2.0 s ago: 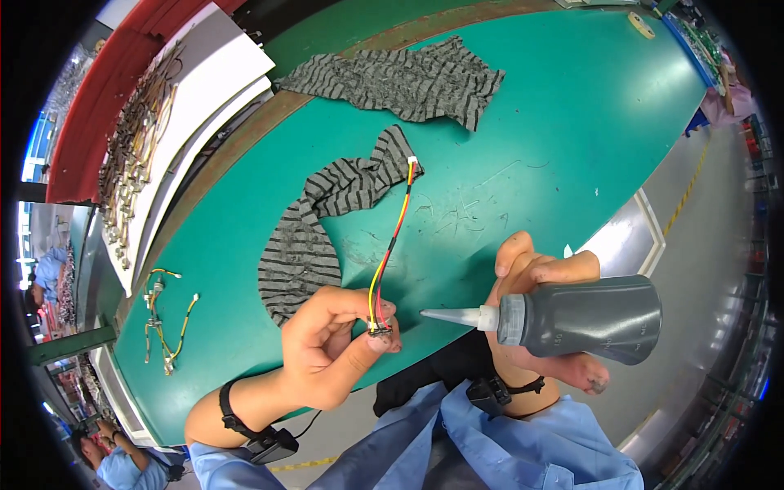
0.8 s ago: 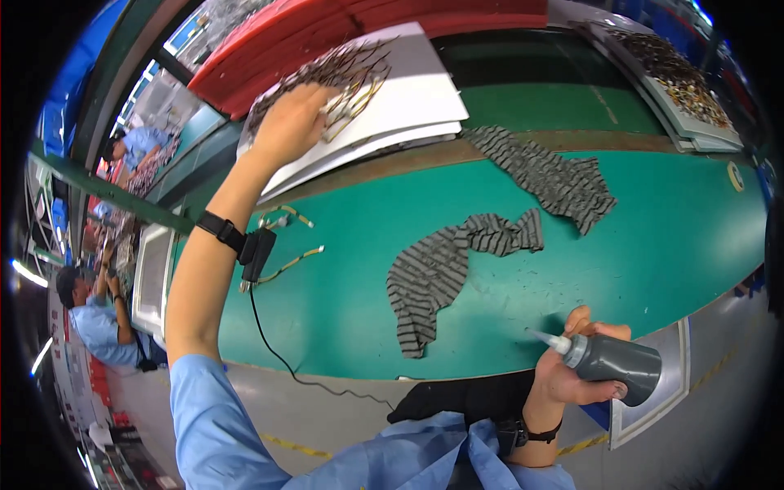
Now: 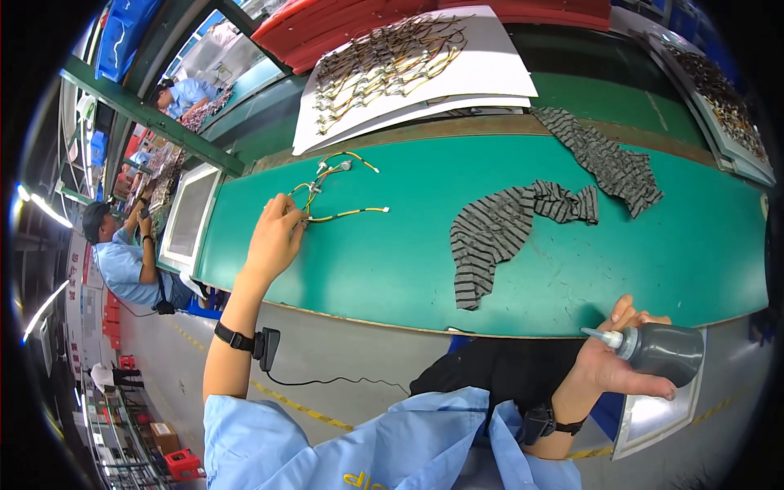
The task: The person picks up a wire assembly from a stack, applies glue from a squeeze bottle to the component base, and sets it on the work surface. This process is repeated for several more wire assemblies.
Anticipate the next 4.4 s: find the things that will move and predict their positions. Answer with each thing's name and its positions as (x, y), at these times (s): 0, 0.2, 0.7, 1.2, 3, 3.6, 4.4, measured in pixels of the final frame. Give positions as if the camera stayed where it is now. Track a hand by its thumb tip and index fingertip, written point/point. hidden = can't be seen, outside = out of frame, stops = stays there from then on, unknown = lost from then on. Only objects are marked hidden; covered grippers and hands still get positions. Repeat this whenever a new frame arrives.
dark glue squeeze bottle: (655, 350) (650, 352) (638, 343) (642, 337) (648, 338) stops
red and yellow wire assembly: (343, 214) (335, 188) (326, 185) (629, 274) hidden (574, 254) (565, 251)
left hand: (300, 225)/(304, 214) (297, 227)/(299, 219) (348, 228)/(352, 215) (572, 290)/(581, 278) unknown
right hand: (664, 406)/(646, 324) (662, 408)/(642, 323) (650, 401)/(632, 310) (659, 384)/(621, 307) (651, 396)/(651, 305) (655, 390)/(651, 308) (652, 388)/(648, 309)

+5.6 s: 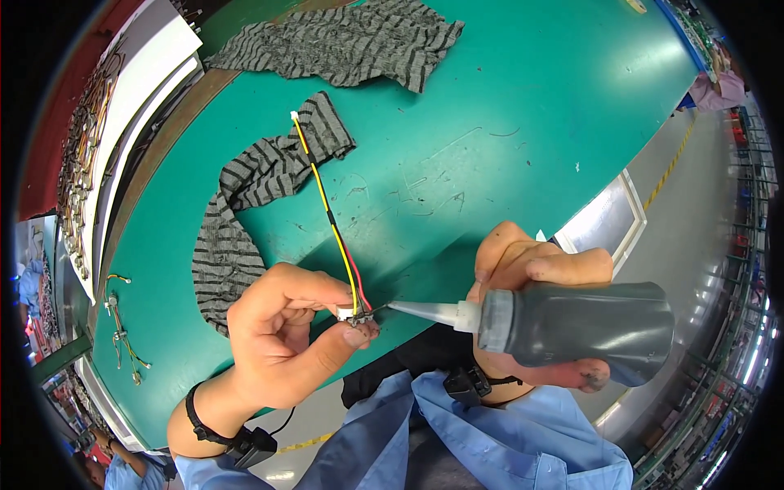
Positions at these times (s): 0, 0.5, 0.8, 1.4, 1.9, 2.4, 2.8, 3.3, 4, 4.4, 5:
dark glue squeeze bottle: (571, 326) (551, 343) (552, 340) (552, 337) (552, 333) (551, 330) (596, 273) (211, 212) (455, 81) (438, 163) (499, 207)
red and yellow wire assembly: (332, 218) (334, 219) (334, 218) (333, 220) (332, 219) (329, 220) (284, 227) (190, 302) (192, 306) (131, 304) (100, 123)
long grey striped cloth: (235, 211) (235, 211) (235, 211) (235, 211) (235, 211) (235, 211) (235, 211) (225, 290) (243, 251) stops
left hand: (353, 333)/(344, 302) (356, 329)/(345, 297) (359, 334)/(350, 301) (357, 333)/(349, 302) (356, 333)/(347, 302) (352, 333)/(343, 302) (300, 340)/(284, 305) (231, 355)/(220, 340) (234, 363)/(224, 350) (181, 362)/(172, 353) (81, 188)/(85, 168)
right hand: (591, 404)/(538, 271) (533, 443)/(524, 284) (576, 428)/(521, 286) (581, 421)/(524, 285) unknown

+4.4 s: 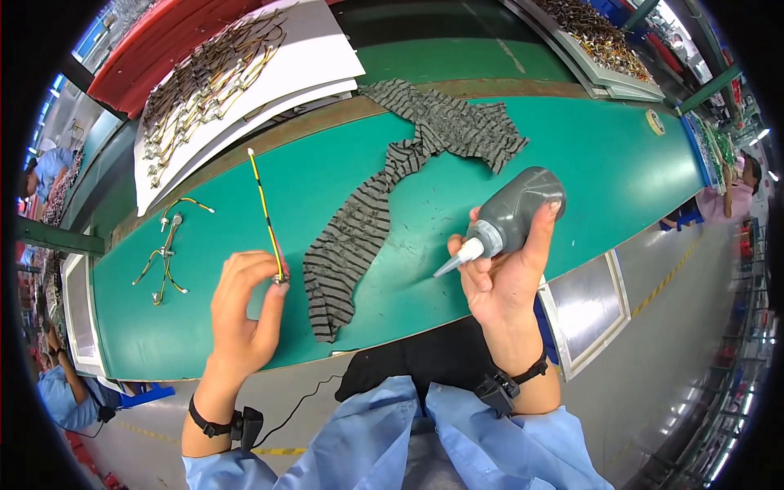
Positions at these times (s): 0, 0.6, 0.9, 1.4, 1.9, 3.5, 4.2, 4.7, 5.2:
dark glue squeeze bottle: (514, 214) (532, 247) (532, 246) (533, 250) (555, 248) (534, 306) (522, 305) stops
red and yellow wire assembly: (267, 217) (280, 77) stops
red and yellow wire assembly: (147, 265) hidden hidden hidden (157, 258) (378, 241) (378, 250) stops
left hand: (275, 284)/(279, 270) (232, 109)/(246, 98) (234, 103)/(239, 94) (212, 115)/(214, 105) (154, 289)/(152, 275) (411, 284)/(408, 262) (408, 302)/(408, 275) unknown
right hand: (559, 207)/(481, 216) (543, 252)/(507, 234) (542, 255)/(507, 236) (550, 257)/(513, 231) (590, 262)/(534, 229) (559, 347)/(518, 266) (549, 355)/(513, 273) (548, 348)/(519, 272) (542, 342)/(511, 270)

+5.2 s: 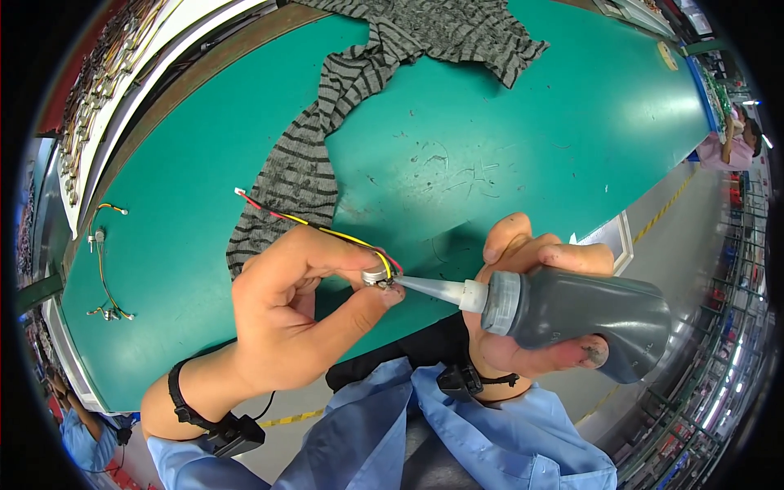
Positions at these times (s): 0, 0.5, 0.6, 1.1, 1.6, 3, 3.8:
dark glue squeeze bottle: (573, 312) (578, 311) (577, 311) (580, 311) (589, 293) (582, 306) (583, 305)
left hand: (380, 299)/(371, 264) (374, 303)/(365, 270) (373, 304)/(364, 270) (370, 307)/(358, 269) (362, 310)/(353, 272) stops
right hand: (601, 381)/(553, 253) (579, 402)/(544, 252) (583, 398)/(543, 252) (592, 389)/(547, 261) (608, 361)/(545, 237) (572, 398)/(549, 248) (574, 389)/(551, 243)

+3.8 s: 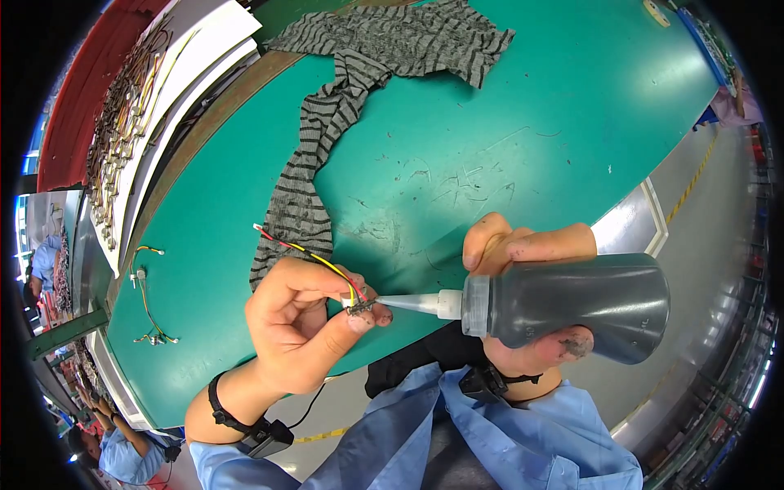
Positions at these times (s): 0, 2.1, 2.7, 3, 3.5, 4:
dark glue squeeze bottle: (561, 303) (521, 315) (551, 280) (371, 337) (388, 344) (547, 249)
red and yellow wire assembly: (312, 255) hidden (192, 249) (184, 372) (244, 322) (100, 185)
right hand: (558, 392)/(520, 241) (464, 391)/(507, 225) (458, 282)/(533, 178) (358, 304)/(323, 275) (386, 313)/(355, 319) (487, 245)/(540, 199)

